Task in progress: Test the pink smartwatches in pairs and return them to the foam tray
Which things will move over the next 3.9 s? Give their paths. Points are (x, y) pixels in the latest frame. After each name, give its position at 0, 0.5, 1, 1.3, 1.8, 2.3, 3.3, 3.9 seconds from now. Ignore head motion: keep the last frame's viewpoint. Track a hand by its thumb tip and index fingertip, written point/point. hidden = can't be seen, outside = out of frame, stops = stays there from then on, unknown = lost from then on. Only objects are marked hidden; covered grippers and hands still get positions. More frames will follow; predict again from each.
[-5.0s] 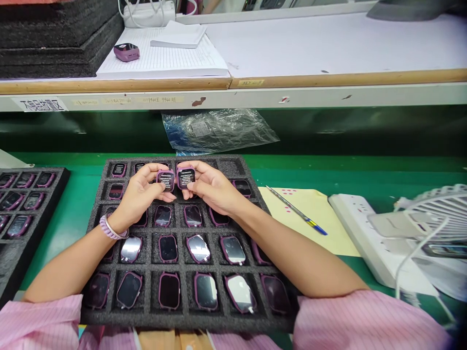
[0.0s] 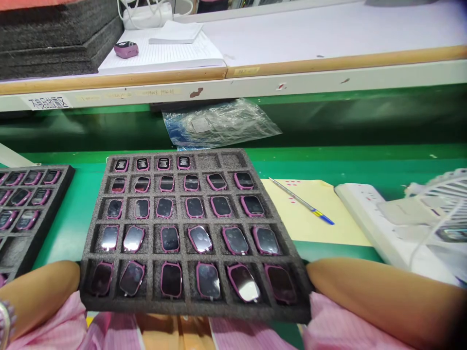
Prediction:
pink smartwatch: hidden hidden (127, 146) (158, 147) (170, 156) (171, 155) outside (149, 106)
pink smartwatch: hidden hidden (349, 136) (195, 144) (198, 152) (201, 150) hidden (190, 97)

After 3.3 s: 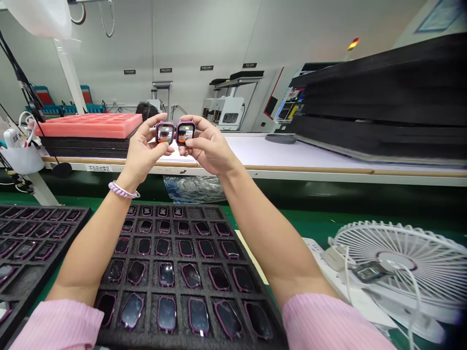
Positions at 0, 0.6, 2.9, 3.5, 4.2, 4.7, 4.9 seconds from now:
pink smartwatch: (165, 134) (168, 185) hidden (205, 207) (199, 209) (195, 212) (195, 212)
pink smartwatch: (185, 133) (183, 180) (234, 191) (219, 211) (215, 215) stops
pink smartwatch: (127, 224) (127, 224) (127, 224) (127, 224) (127, 224) (133, 211) (150, 204)
pink smartwatch: (149, 224) (149, 224) (149, 224) (149, 224) (149, 224) (146, 223) (161, 214)
left hand: (172, 147)/(166, 117) (177, 190)/(168, 167) unknown
right hand: (183, 145)/(179, 121) (183, 193)/(179, 170) (243, 186)/(236, 182) (218, 219)/(214, 203) (189, 220)/(183, 213) (145, 227)/(145, 221) (157, 219)/(156, 215)

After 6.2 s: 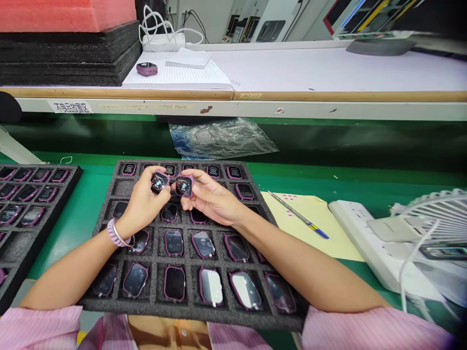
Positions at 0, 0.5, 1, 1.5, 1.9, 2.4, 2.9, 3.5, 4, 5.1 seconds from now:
pink smartwatch: (159, 182) (163, 184) (163, 184) (163, 185) (164, 184) (164, 184) (164, 184) (172, 183) (174, 187) (177, 188)
pink smartwatch: (184, 186) (185, 187) (186, 187) (187, 187) (187, 188) (187, 188) (187, 187) (191, 185) (192, 187) (195, 188)
left hand: (166, 188)/(164, 172) (172, 190)/(169, 174) (171, 191)/(170, 174) (173, 191)/(170, 175) (174, 190)/(171, 176) (174, 190)/(171, 176) (176, 190)/(170, 175) (173, 187)/(169, 173) (178, 192)/(174, 178) (177, 182)/(176, 179)

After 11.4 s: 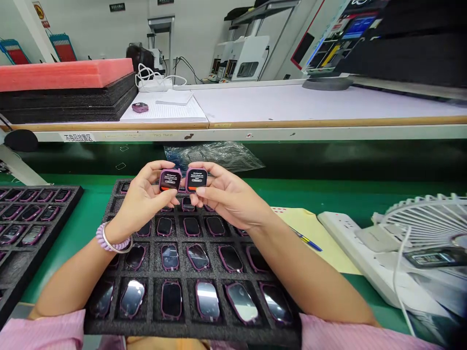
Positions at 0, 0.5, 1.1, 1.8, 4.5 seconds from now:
pink smartwatch: (170, 180) (178, 185) (176, 183) (156, 92) (50, 159)
pink smartwatch: (196, 180) (199, 181) (196, 180) (190, 82) (164, 175)
left hand: (181, 191)/(172, 165) (181, 186)/(179, 170) (175, 190)/(177, 170) (168, 115)/(155, 62) (68, 166)/(56, 150)
right hand: (191, 194)/(188, 167) (190, 188)/(190, 171) (191, 188)/(189, 169) (193, 74)/(182, 59) (156, 174)/(163, 162)

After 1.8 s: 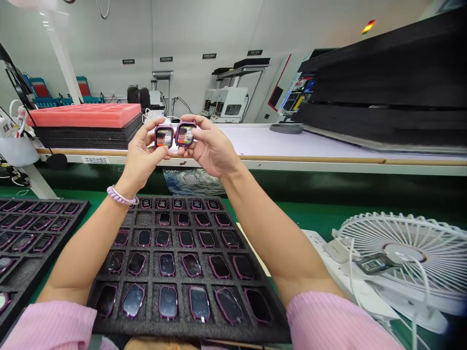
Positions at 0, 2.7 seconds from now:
pink smartwatch: (164, 137) (91, 174)
pink smartwatch: (185, 134) (168, 189)
left hand: (172, 151)/(164, 121) (103, 180)/(94, 169)
right hand: (186, 132)/(180, 120) (164, 187)/(167, 180)

